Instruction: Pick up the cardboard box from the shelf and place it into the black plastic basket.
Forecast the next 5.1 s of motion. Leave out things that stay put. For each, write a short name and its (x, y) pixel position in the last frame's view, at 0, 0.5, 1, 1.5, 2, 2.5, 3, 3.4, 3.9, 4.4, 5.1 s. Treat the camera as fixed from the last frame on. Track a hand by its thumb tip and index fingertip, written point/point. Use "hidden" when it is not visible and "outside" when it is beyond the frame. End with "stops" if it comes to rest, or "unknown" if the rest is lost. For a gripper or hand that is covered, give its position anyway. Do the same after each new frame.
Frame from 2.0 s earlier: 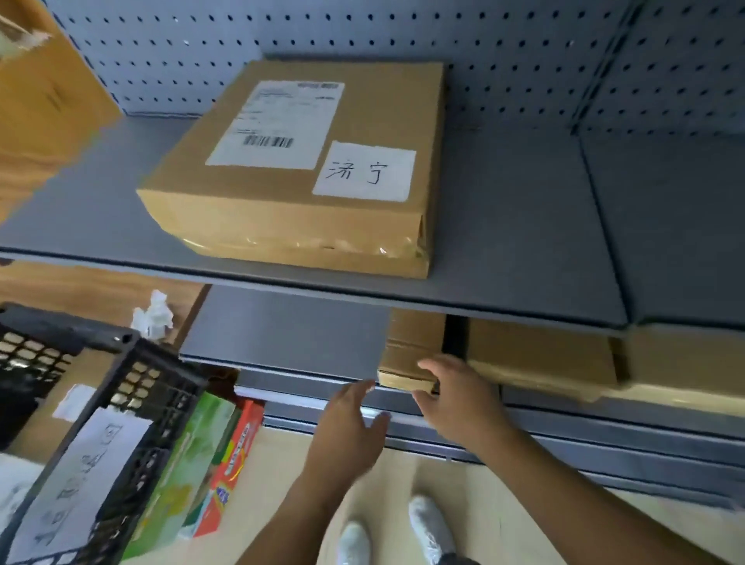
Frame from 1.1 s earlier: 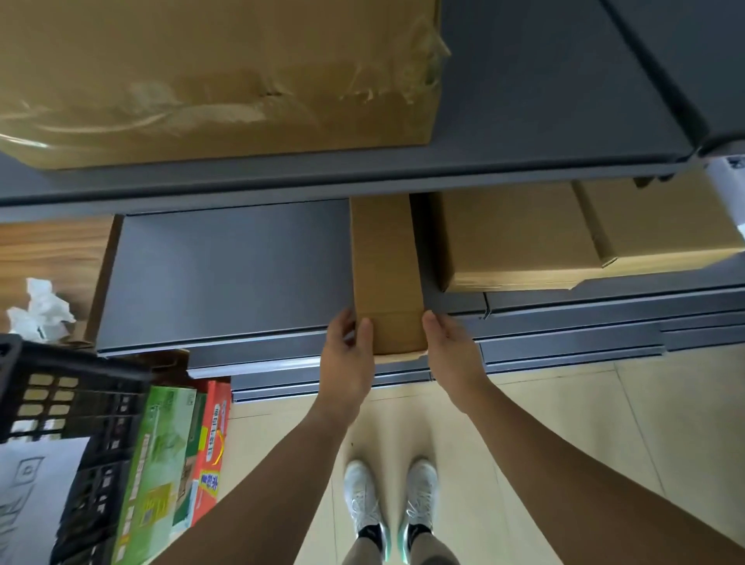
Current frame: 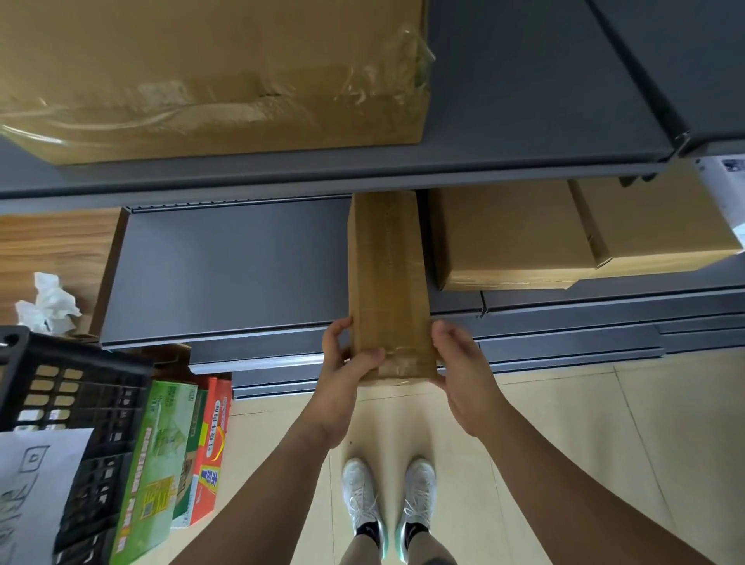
narrow cardboard box with label: (390, 285) (393, 290) (389, 308) (386, 328) (380, 307) (352, 254) (348, 254) (382, 254) stops
square flat cardboard box: (510, 235) (510, 235) (510, 235) (510, 235) (510, 235) (510, 235) (510, 235) (532, 233) (552, 262) (543, 316) (567, 319)
left hand: (386, 353)/(361, 320) (355, 342)/(356, 315) (376, 385)/(359, 345) (369, 404)/(355, 363) (363, 380)/(353, 346) (331, 276)/(339, 268) (322, 274)/(308, 270) (467, 283)/(443, 263) (481, 304)/(458, 296) (490, 344)/(468, 345) (493, 343)/(466, 328)
right hand: (436, 323)/(421, 327) (423, 335)/(419, 326) (420, 357)/(419, 334) (419, 379)/(415, 352) (413, 356)/(408, 336) (373, 268)/(376, 266) (369, 258)/(378, 263) (585, 275)/(591, 270) (605, 298)/(611, 293) (595, 333)/(588, 331) (630, 363)/(612, 335)

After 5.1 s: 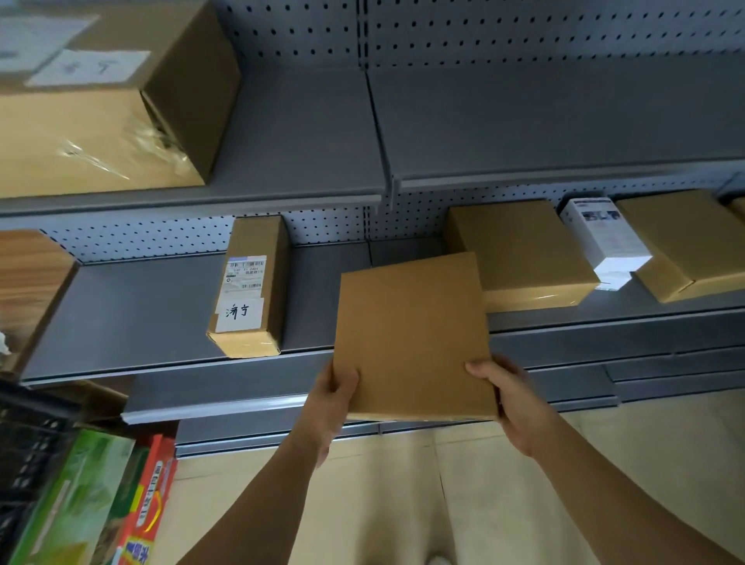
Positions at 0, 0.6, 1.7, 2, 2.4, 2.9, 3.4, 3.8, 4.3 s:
square flat cardboard box: (413, 338) (408, 325) (356, 334) (373, 338) (399, 352) (444, 376) (564, 283) (577, 271) hidden
left hand: (356, 363)/(345, 354) (412, 356)/(375, 311) (336, 360)/(296, 323) (324, 373)/(297, 336) (329, 405)/(316, 351) (326, 486)/(307, 382) (311, 491)/(276, 282) (282, 511)/(247, 276) unknown
right hand: (458, 372)/(466, 356) (425, 360)/(439, 330) (417, 381)/(441, 353) (437, 362)/(439, 355) (477, 378)/(473, 348) (585, 426)/(556, 360) outside outside (195, 394)/(159, 276)

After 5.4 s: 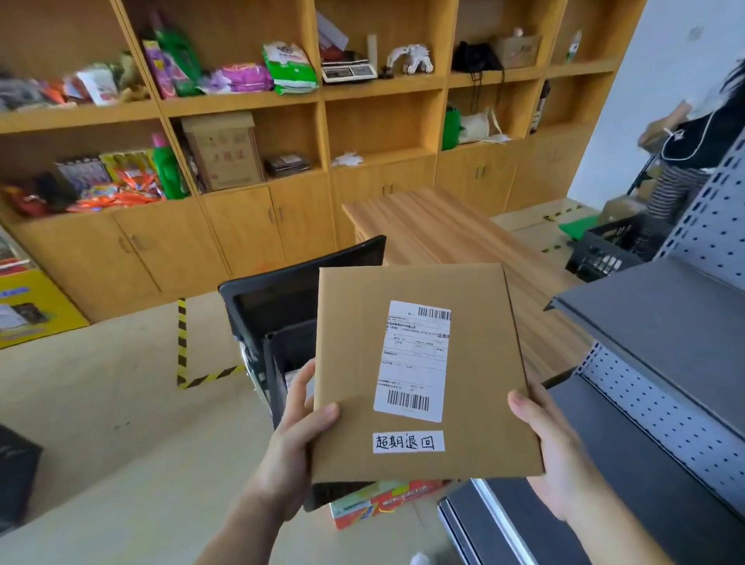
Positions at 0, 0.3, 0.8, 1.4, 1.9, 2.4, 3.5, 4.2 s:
square flat cardboard box: (421, 373) (418, 326) (405, 345) (406, 361) (407, 361) (407, 340) hidden hidden
left hand: (341, 413)/(331, 362) (371, 353)/(351, 333) (380, 371)/(360, 364) (385, 386)/(366, 369) (387, 386)/(386, 358) (386, 322)/(394, 308) unknown
right hand: (505, 398)/(498, 366) (475, 329)/(467, 321) (434, 343)/(440, 328) (402, 380)/(407, 359) (406, 380)/(408, 360) (416, 324)/(424, 309) unknown

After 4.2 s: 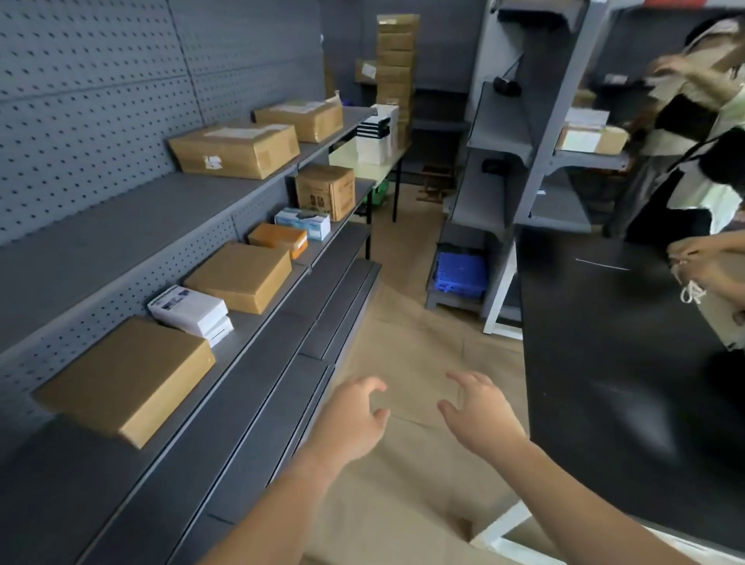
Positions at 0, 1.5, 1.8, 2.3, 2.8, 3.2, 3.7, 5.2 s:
square flat cardboard box: (128, 379) (141, 371) (164, 383) (175, 365) (162, 361) (135, 389) (159, 412) (214, 368)
left hand: (385, 408)/(386, 386) (140, 392)/(109, 418) (143, 412)/(130, 437) (159, 417)/(144, 417) (164, 347)/(155, 366) (113, 390)/(103, 399) (131, 450)/(124, 465) (166, 416)/(165, 422)
right hand: (441, 403)/(446, 374) (192, 356)/(193, 335) (210, 358)/(216, 356) (218, 320)/(221, 328) (200, 337)/(184, 342) (179, 386)/(176, 378) (206, 369)/(213, 375) (262, 319)/(253, 319)

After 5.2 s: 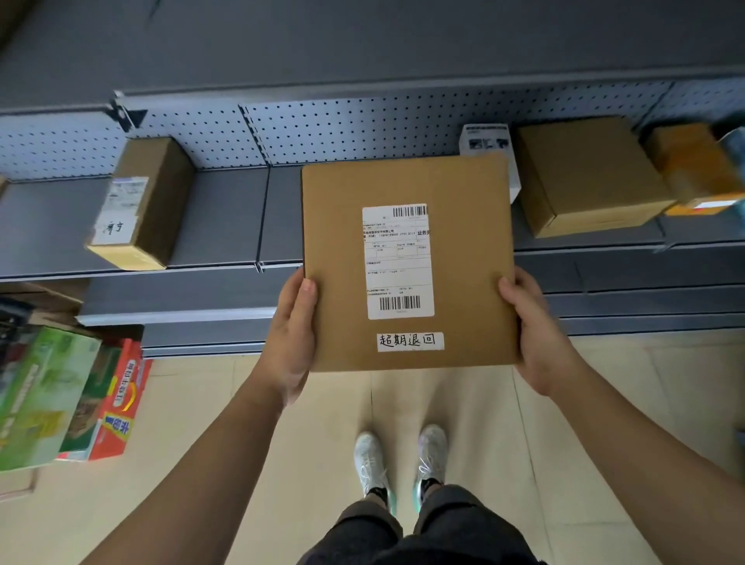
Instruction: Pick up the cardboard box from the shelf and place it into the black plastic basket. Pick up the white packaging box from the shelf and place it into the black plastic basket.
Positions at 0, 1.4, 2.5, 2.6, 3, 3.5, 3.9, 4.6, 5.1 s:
square flat cardboard box: (410, 263) (198, 382) outside outside outside outside outside outside outside
left hand: (311, 276)/(322, 271) (31, 522)/(37, 460) outside outside outside outside outside outside outside
right hand: (499, 278)/(494, 263) (322, 310)/(299, 286) outside outside outside outside outside outside outside

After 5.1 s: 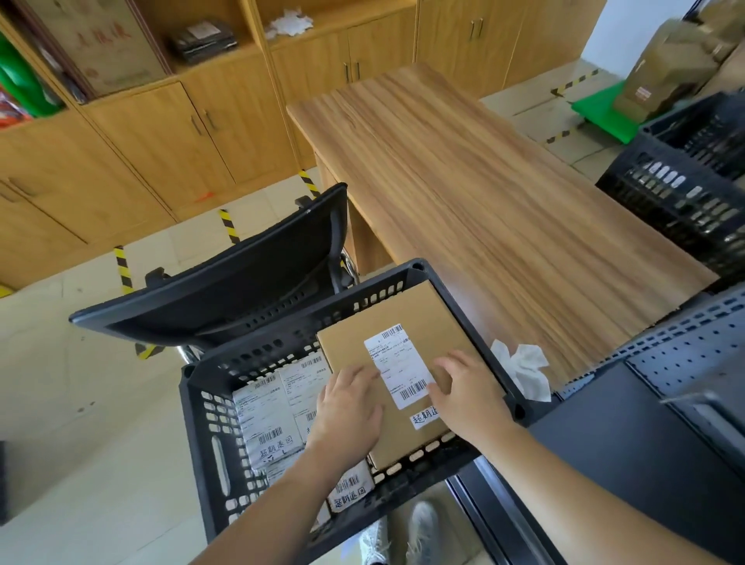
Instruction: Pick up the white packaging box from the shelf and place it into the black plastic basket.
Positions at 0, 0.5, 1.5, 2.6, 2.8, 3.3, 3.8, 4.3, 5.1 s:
square flat cardboard box: (402, 370) (398, 388) hidden hidden hidden hidden hidden hidden hidden
left hand: (378, 400)/(377, 367) (390, 381)/(406, 356) unknown
right hand: (430, 381)/(433, 360) (459, 398)/(469, 362) unknown

